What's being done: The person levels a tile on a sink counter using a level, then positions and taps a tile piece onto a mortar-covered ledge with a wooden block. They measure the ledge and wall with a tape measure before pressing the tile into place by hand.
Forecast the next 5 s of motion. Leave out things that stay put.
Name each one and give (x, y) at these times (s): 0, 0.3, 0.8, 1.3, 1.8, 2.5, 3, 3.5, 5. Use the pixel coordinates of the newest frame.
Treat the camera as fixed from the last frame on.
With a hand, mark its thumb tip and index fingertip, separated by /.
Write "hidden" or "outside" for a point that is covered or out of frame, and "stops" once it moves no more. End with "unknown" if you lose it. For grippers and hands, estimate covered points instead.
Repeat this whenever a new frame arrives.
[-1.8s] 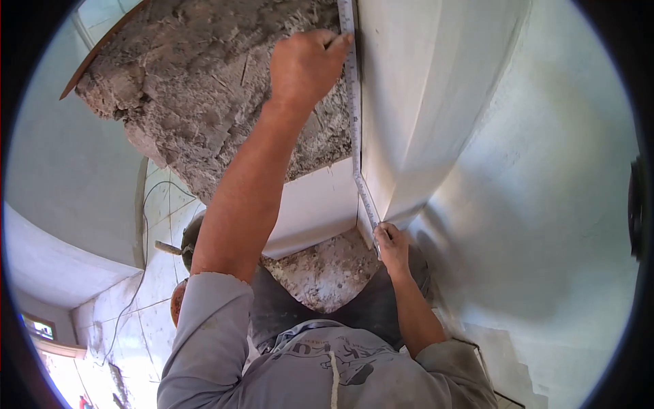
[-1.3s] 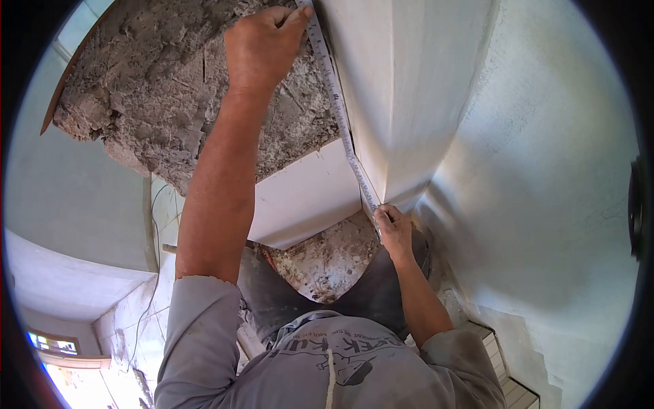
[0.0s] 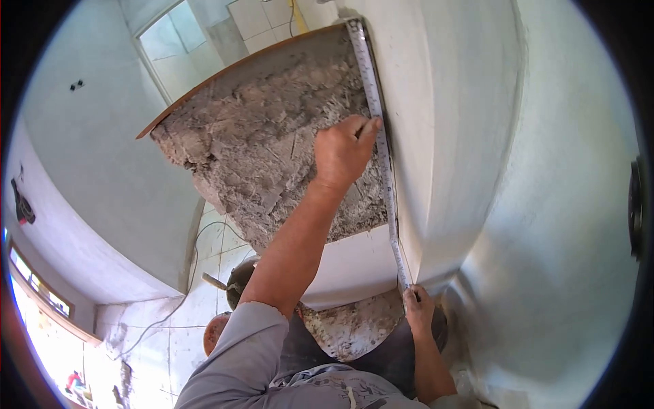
metal tape measure: (386, 174) (374, 177) (248, 212) (245, 216) (247, 229) (247, 237) (245, 236) (246, 238) (333, 185)
left hand: (377, 124)/(368, 130) (339, 130)/(333, 133) (209, 189)/(210, 190) (205, 196)/(207, 197) (204, 199)/(207, 199) (204, 197)/(206, 196) (205, 195)/(208, 194) (205, 193)/(208, 191) (294, 161)/(295, 164)
right hand: (408, 291)/(410, 290) (395, 306)/(398, 301) (322, 322)/(326, 317) (316, 324)/(319, 318) (310, 318)/(316, 314) (306, 319)/(312, 314) (301, 317)/(309, 313) (301, 317)/(309, 312) (365, 316)/(370, 311)

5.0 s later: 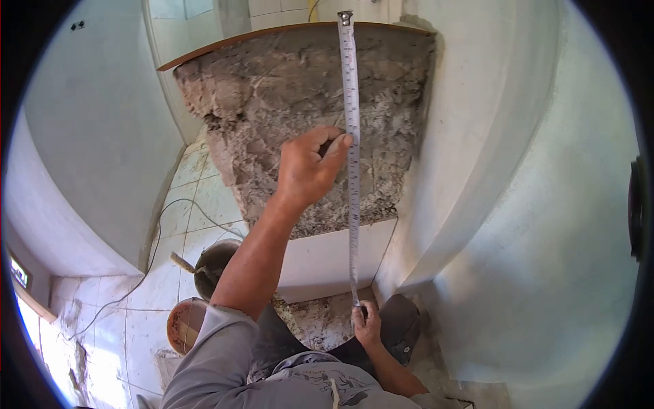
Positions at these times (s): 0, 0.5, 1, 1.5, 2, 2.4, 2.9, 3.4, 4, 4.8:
metal tape measure: (354, 174) (402, 171) (399, 180) (397, 181) (398, 181) (397, 184) (397, 183) (398, 182) (407, 156) (181, 156)
left hand: (345, 140)/(340, 143) (410, 130)/(399, 133) (411, 133)/(400, 133) (413, 135)/(402, 134) (411, 134)/(401, 134) (411, 135)/(399, 133) (411, 136)/(399, 134) (410, 135)/(399, 134) (411, 133)/(401, 135) (119, 47)/(121, 60)
right hand: (355, 310)/(359, 305) (379, 293)/(381, 291) (382, 284)/(386, 284) (379, 275)/(382, 276) (377, 269)/(381, 271) (376, 267)/(380, 270) (377, 266)/(380, 270) (377, 267)/(380, 270) (381, 280)/(386, 279) (445, 339)/(446, 331)

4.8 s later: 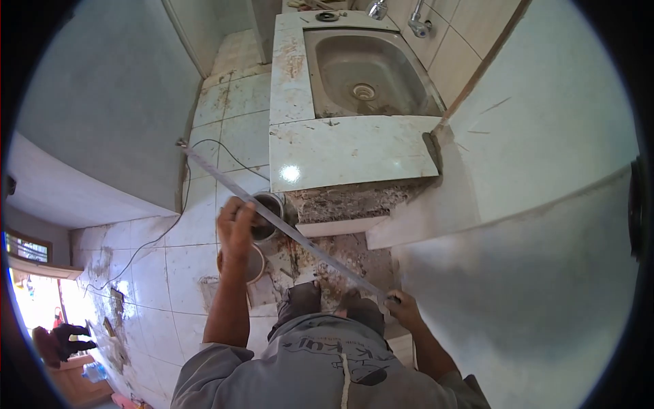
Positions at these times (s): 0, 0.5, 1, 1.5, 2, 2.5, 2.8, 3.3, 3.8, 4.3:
metal tape measure: (296, 235) (263, 234) (276, 187) (293, 95) (281, 76) (286, 83) stops
left hand: (251, 205)/(255, 209) (194, 190)/(202, 197) (271, 206)/(267, 203) (248, 131)/(242, 130) (260, 131)/(259, 137) (279, 121)/(268, 139) (280, 120)/(267, 137) (280, 121)/(267, 134) (341, 132)/(330, 110) (340, 129)/(333, 110)
right hand: (386, 302)/(388, 298) (363, 301)/(365, 298) (295, 233)/(300, 232) (281, 98)/(295, 93) (267, 85)/(277, 73) (387, 88)/(380, 103) (401, 93)/(396, 110) (401, 93)/(395, 110) (401, 94)/(396, 110) (406, 84)/(400, 102)

